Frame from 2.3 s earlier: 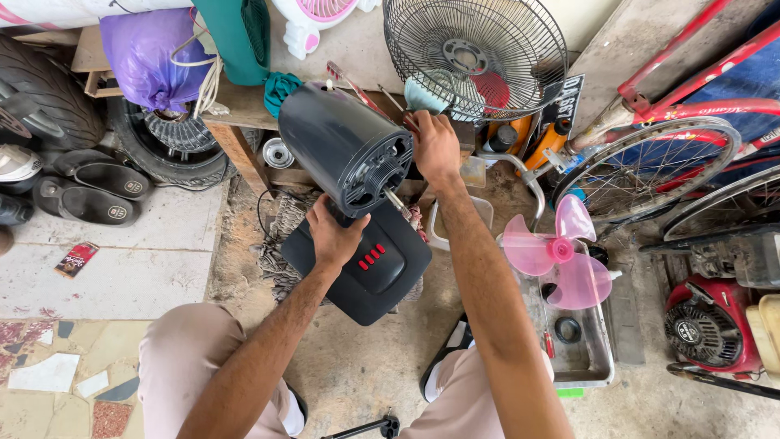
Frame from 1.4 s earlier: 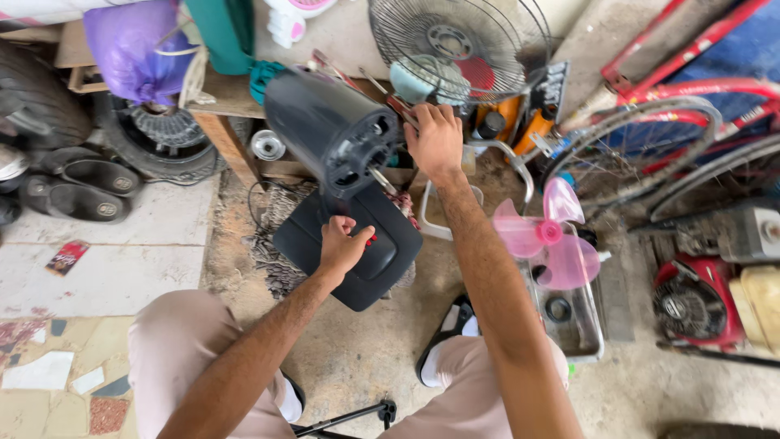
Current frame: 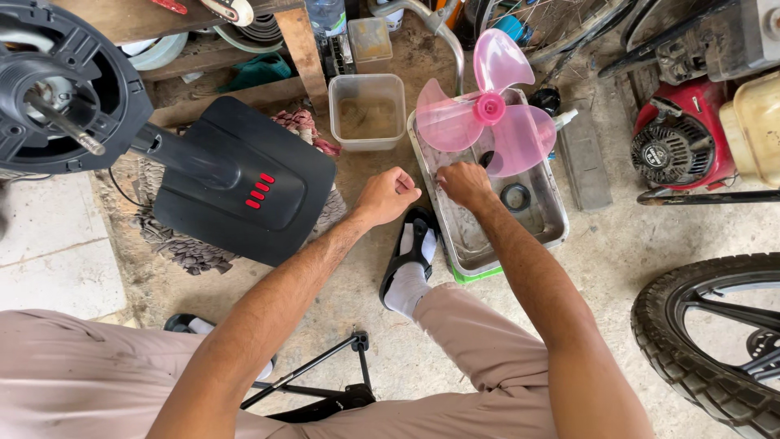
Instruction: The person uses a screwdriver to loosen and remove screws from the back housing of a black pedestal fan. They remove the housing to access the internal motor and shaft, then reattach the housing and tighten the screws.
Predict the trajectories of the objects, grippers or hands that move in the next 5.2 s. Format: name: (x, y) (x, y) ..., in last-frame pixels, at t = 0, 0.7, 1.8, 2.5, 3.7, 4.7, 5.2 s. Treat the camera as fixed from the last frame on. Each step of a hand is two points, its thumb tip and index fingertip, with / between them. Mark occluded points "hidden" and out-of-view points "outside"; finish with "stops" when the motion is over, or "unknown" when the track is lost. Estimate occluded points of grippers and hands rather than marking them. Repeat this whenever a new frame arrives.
left hand: (418, 193)/(408, 188) (389, 183)/(379, 165) (116, 167)/outside (123, 145)/outside (6, 100)/outside (0, 89)/outside outside
right hand: (442, 185)/(443, 181) (400, 146)/(407, 144) (142, 47)/(147, 48) (122, 38)/(124, 37) (121, 44)/(122, 37) (118, 43)/(119, 37) (26, 58)/(49, 38)

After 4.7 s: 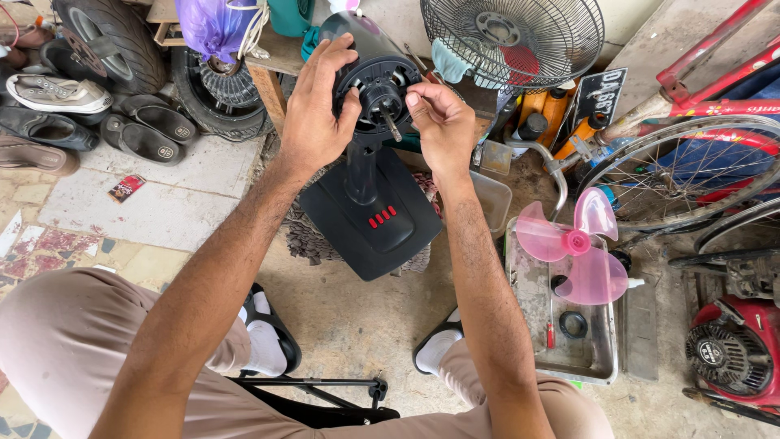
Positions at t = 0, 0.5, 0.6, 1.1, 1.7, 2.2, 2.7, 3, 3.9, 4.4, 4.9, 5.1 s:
black pedestal fan body: (363, 156) (358, 161) (358, 163) (350, 172) (345, 175) (342, 175) (339, 179) (337, 179) (335, 180) (336, 182) (349, 160) (359, 162)
left hand: (351, 92)/(349, 54) (351, 92)/(347, 52) (351, 92)/(347, 52) (350, 96)/(345, 54) (350, 97)/(345, 54) (350, 97)/(345, 54) (349, 99)/(345, 57) (349, 99)/(343, 56) (351, 101)/(344, 58) (349, 105)/(342, 60) (393, 56)/(382, 27) (426, 49)/(417, 29)
right hand: (410, 95)/(409, 92) (396, 84)/(412, 80) (382, 91)/(398, 91) (378, 90)/(394, 94) (382, 87)/(401, 87) (379, 93)/(389, 90) (376, 89)/(387, 85) (374, 91)/(385, 88) (372, 95)/(386, 97) (379, 88)/(390, 100) (454, 69)/(459, 67) (445, 88)/(456, 82)

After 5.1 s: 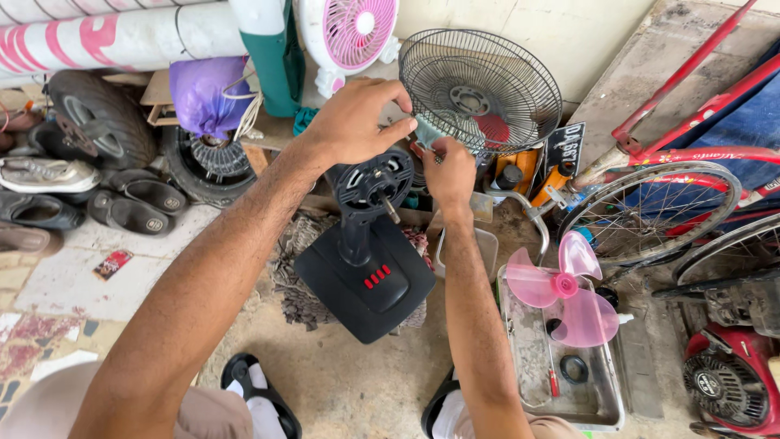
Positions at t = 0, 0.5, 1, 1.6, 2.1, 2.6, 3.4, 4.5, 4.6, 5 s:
black pedestal fan body: (357, 226) (366, 217) (370, 225) (325, 272) stops
red and white screwdriver: (418, 149) (425, 151) (436, 149) (471, 209) (441, 295) (428, 290) (403, 288) (391, 315) (390, 310) (382, 310)
left hand: (411, 127)/(402, 110) (426, 137)/(424, 122) (423, 138)/(422, 124) (416, 160)/(404, 163) (421, 205)/(440, 202) (408, 207)/(425, 205) (398, 204)/(420, 202) (388, 225)/(405, 211) (388, 219)/(404, 211) (380, 214)/(399, 212)
right hand: (427, 151)/(436, 145) (425, 169)/(433, 154) (431, 157)/(439, 146) (467, 183)/(481, 165) (448, 263)/(463, 241) (434, 260)/(449, 240) (418, 266)/(424, 240) (390, 262)/(429, 235) (404, 274)/(428, 242) (385, 267)/(428, 256)

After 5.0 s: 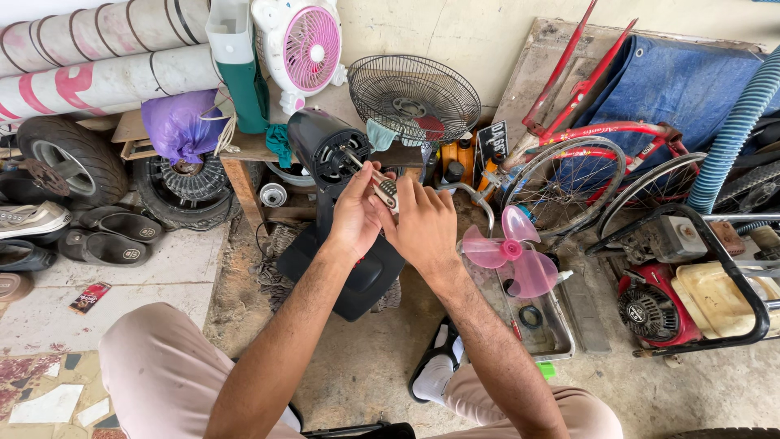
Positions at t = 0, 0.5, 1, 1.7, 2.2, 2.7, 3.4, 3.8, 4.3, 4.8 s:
left hand: (363, 168)/(376, 169) (367, 174)/(377, 165) (369, 180)/(379, 167) (369, 171)/(378, 163) (372, 176)/(378, 165) (368, 175)/(377, 157) (364, 168)/(371, 165) (378, 179)/(378, 159) (369, 168)/(373, 158) (378, 172)/(375, 163)
right hand: (373, 201)/(402, 188) (390, 202)/(386, 170) (379, 195)/(400, 175) (380, 204)/(390, 176) (380, 203)/(396, 169) (376, 190)/(393, 167) (374, 198)/(385, 172) (379, 182)/(402, 162) (374, 197)/(391, 172) (384, 204)/(392, 167)

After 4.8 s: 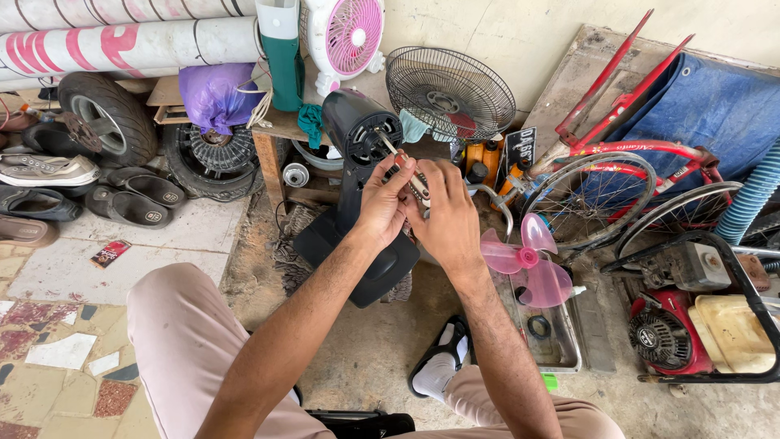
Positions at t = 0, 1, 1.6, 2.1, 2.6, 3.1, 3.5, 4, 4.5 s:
red and white screwdriver: (411, 176) (410, 179) (416, 179) (415, 171) (409, 176) (409, 174) (399, 153) (410, 160) (409, 166)
left hand: (406, 166)/(403, 158) (403, 158)/(400, 150) (406, 166)/(395, 147) (402, 166)/(393, 138) (409, 163)/(389, 142) (403, 170)/(382, 143) (392, 156)/(378, 133) (402, 152)/(379, 130) (389, 153)/(378, 134)
right hand: (410, 200)/(424, 163) (405, 195)/(421, 167) (404, 190)/(431, 159) (408, 179)/(426, 171) (409, 192)/(421, 169) (407, 198)/(421, 164) (399, 168)/(412, 152) (406, 175)/(418, 147) (402, 178)/(420, 157)

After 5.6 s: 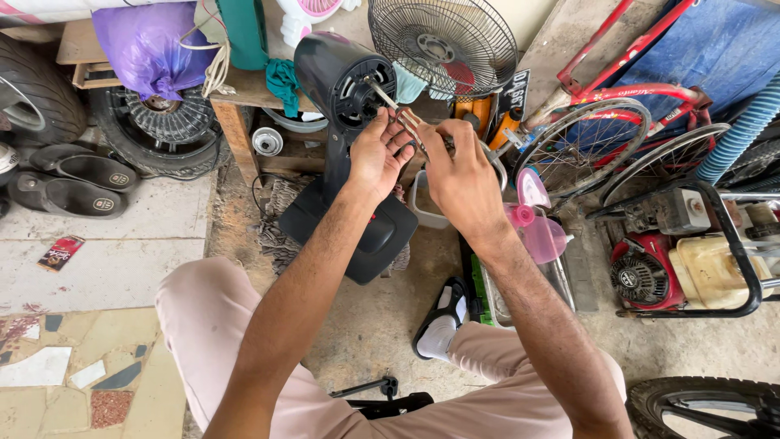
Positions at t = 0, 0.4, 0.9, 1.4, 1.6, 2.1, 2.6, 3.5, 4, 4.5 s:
black pedestal fan body: (339, 156) (339, 156) (339, 156) (339, 156) (339, 156) (339, 156) (339, 156) (346, 169) stops
red and white screwdriver: (409, 127) (399, 116) (365, 105) (364, 103) (361, 112) (342, 94) (352, 93) (351, 101) (357, 99) (363, 98)
left hand: (381, 111)/(391, 117) (371, 88)/(390, 93) (335, 85)/(352, 94) (337, 93)/(355, 100) (334, 84)/(354, 88) (335, 101)/(352, 93) (346, 104)/(362, 95) (355, 107)/(361, 123) (368, 116)/(375, 122) (372, 118)/(383, 135)
right hand: (435, 158)/(424, 123) (393, 130)/(420, 118) (384, 136)/(377, 98) (345, 114)/(374, 86) (354, 133)/(373, 92) (359, 134)/(344, 92) (365, 118)/(351, 95) (360, 125)/(377, 115) (367, 131)/(359, 108) (356, 116)/(390, 104)

